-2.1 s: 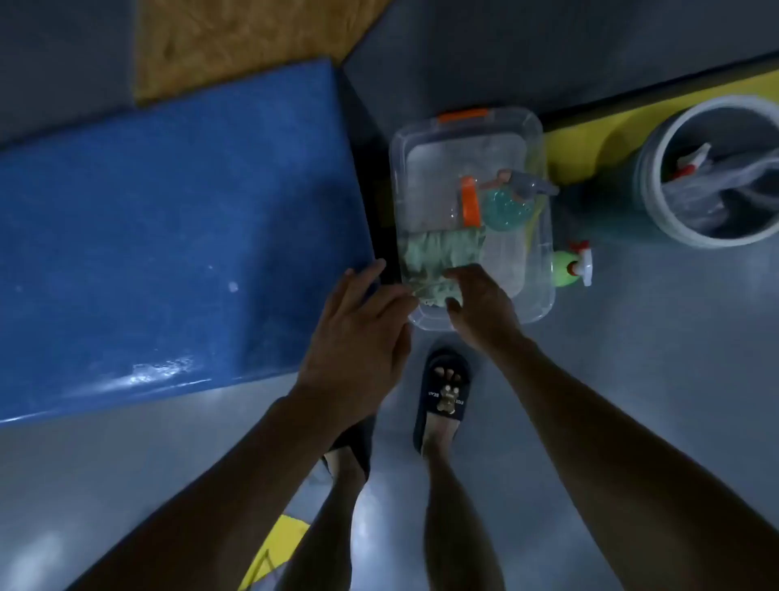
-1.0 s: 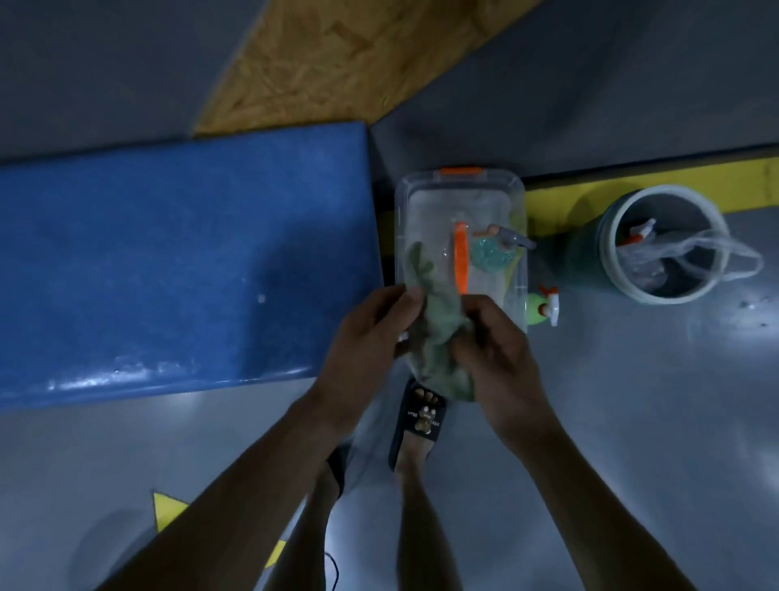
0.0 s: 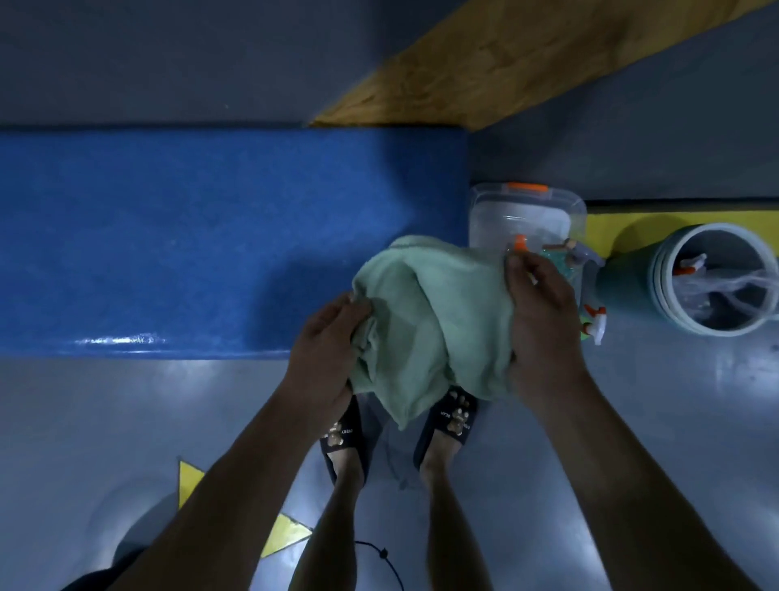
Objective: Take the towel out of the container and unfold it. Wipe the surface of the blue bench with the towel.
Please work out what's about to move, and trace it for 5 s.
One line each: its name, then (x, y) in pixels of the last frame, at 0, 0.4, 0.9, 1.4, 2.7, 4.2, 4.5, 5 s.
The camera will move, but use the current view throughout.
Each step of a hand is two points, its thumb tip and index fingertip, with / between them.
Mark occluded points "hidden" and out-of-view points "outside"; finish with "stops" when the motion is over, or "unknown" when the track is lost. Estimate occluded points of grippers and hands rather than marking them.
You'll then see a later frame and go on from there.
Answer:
light green towel: (431, 323) (452, 350) (430, 360) (446, 344) (433, 341) (450, 334) (452, 309) (438, 299)
left hand: (374, 305)/(391, 305) (430, 371)/(459, 349) (430, 334)/(444, 323) (422, 378)/(395, 370) (406, 343)/(382, 291) (434, 368)/(420, 362) (441, 361)/(437, 361) (327, 370)/(329, 360)
right hand: (509, 254)/(497, 257) (430, 217)/(412, 231) (501, 308)/(432, 330) (489, 345)/(504, 314) (464, 337)/(475, 302) (457, 315)/(482, 283) (438, 329)/(457, 291) (410, 320)/(439, 290)

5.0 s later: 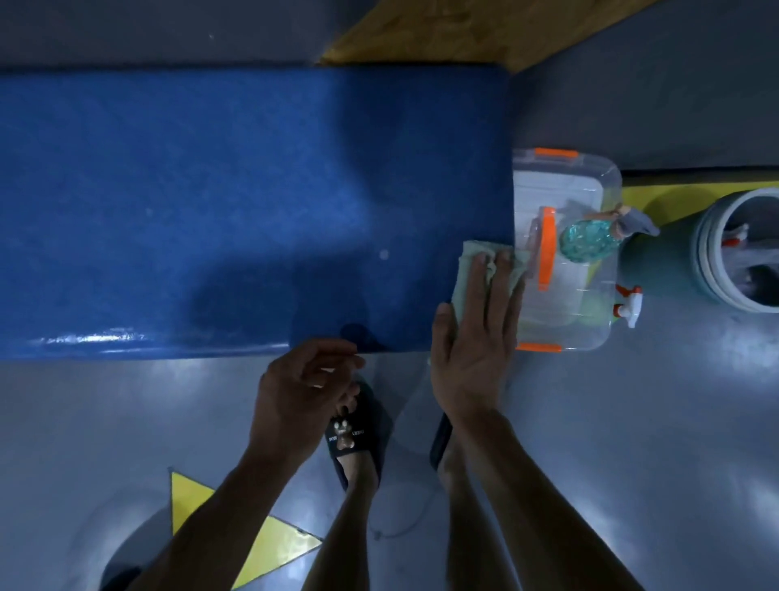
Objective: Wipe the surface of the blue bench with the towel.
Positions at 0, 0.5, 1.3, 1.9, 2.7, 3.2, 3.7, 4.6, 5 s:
light green towel: (484, 274) (481, 269) (320, 259) (360, 261) (481, 263) (390, 194) (334, 171) (494, 70) (499, 88)
left hand: (349, 366)/(352, 353) (333, 359)/(337, 351) (277, 345)/(290, 338) (254, 319)/(268, 292) (305, 318)/(297, 262) (308, 315)/(301, 258) (309, 315)/(301, 257) (306, 309)/(300, 255) (307, 306)/(300, 257)
right hand: (449, 301)/(485, 262) (454, 303)/(479, 261) (312, 310)/(313, 260) (362, 322)/(360, 266) (466, 294)/(488, 250) (386, 248)/(385, 194) (331, 233)/(332, 168) (495, 86)/(521, 60) (497, 92)/(519, 76)

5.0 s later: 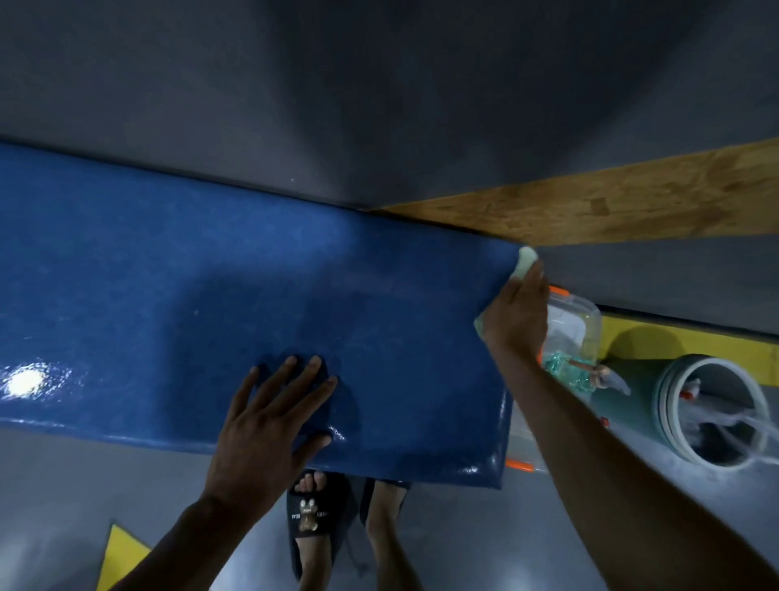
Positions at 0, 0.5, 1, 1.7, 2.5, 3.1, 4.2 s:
light green towel: (521, 268) (412, 241) (340, 228) (496, 292) (508, 386) (491, 403) (366, 389)
left hand: (328, 433)/(327, 379) (324, 433)/(327, 378) (325, 431)/(328, 379) (324, 431)/(326, 379) (326, 434)/(326, 377) (325, 436)/(328, 379) (242, 437)/(249, 387)
right hand: (520, 275)/(537, 260) (422, 280)/(417, 237) (337, 268)/(340, 223) (492, 316)/(512, 286) (497, 408)/(523, 374) (485, 434)/(502, 398) (338, 425)/(366, 384)

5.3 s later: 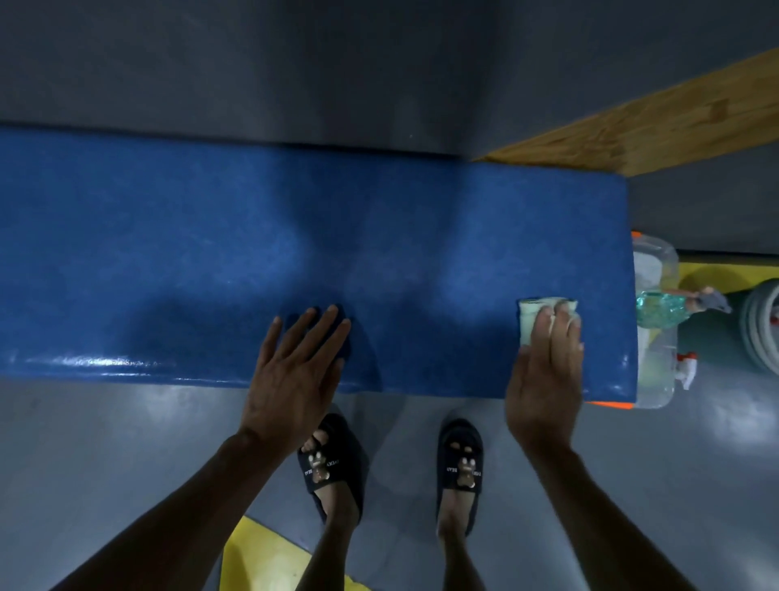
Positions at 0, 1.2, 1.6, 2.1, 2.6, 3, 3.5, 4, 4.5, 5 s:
light green towel: (545, 318) (530, 318) (502, 321) (476, 330) (521, 330) (366, 335) (351, 335) (472, 278) (536, 253) (466, 247)
left hand: (337, 360)/(342, 322) (313, 350)/(332, 309) (314, 347)/(332, 308) (312, 349)/(330, 307) (302, 343)/(329, 304) (302, 338)/(329, 304) (305, 339)/(330, 304) stops
right hand: (533, 351)/(555, 316) (523, 347)/(535, 315) (478, 345)/(500, 313) (450, 355)/(468, 323) (511, 351)/(527, 327) (363, 372)/(367, 335) (332, 371)/(343, 336) (444, 298)/(470, 274) (521, 279)/(543, 249) (468, 279)/(470, 240)

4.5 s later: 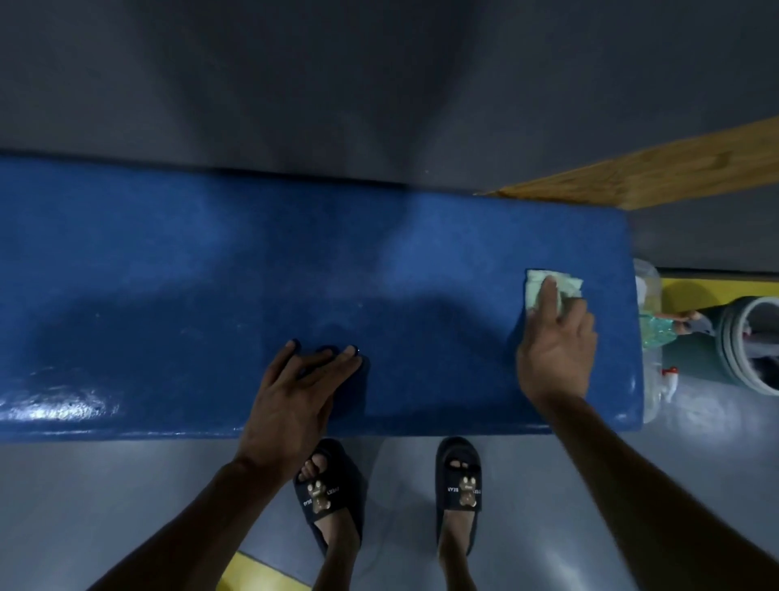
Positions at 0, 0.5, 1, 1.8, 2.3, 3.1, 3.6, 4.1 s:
light green towel: (551, 292) (486, 288) (400, 270) (385, 227) (428, 196) (402, 219) (471, 203) (544, 217)
left hand: (331, 386)/(351, 352) (330, 385)/(352, 352) (331, 376)/(351, 351) (334, 391)/(341, 334) (337, 390)/(341, 333) (341, 374)/(342, 334) (339, 394)/(345, 334) (339, 378)/(343, 339)
right hand: (537, 317)/(557, 288) (489, 321)/(489, 281) (388, 315)/(396, 269) (406, 273)/(383, 222) (423, 229)/(415, 189) (403, 268)/(394, 222) (463, 230)/(465, 196) (537, 220)/(547, 206)

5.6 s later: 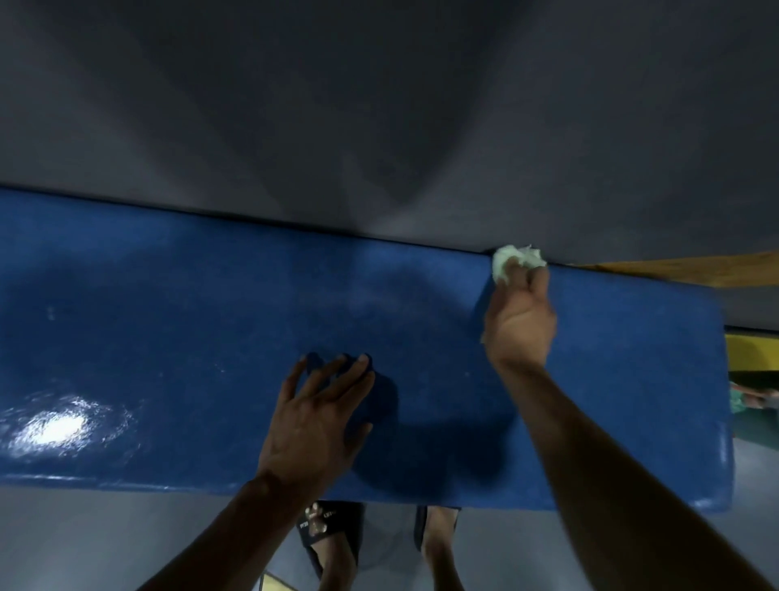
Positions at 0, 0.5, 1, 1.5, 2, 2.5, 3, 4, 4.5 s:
light green towel: (516, 266) (497, 268) (406, 298) (455, 327) (535, 340) (493, 364) (406, 412) (554, 433) (558, 457)
left hand: (364, 426)/(365, 376) (367, 422)/(367, 376) (365, 422)/(366, 375) (366, 421)/(366, 370) (365, 421)/(365, 371) (361, 422)/(365, 373) (367, 421)/(366, 374) (347, 449)/(359, 402) (308, 490)/(318, 439)
right hand: (503, 283)/(513, 266) (498, 285)/(498, 259) (407, 345)/(401, 300) (435, 368)/(446, 325) (522, 366)/(535, 334) (505, 410)/(496, 364) (420, 455)/(406, 415) (530, 465)/(545, 425) (552, 490)/(556, 448)

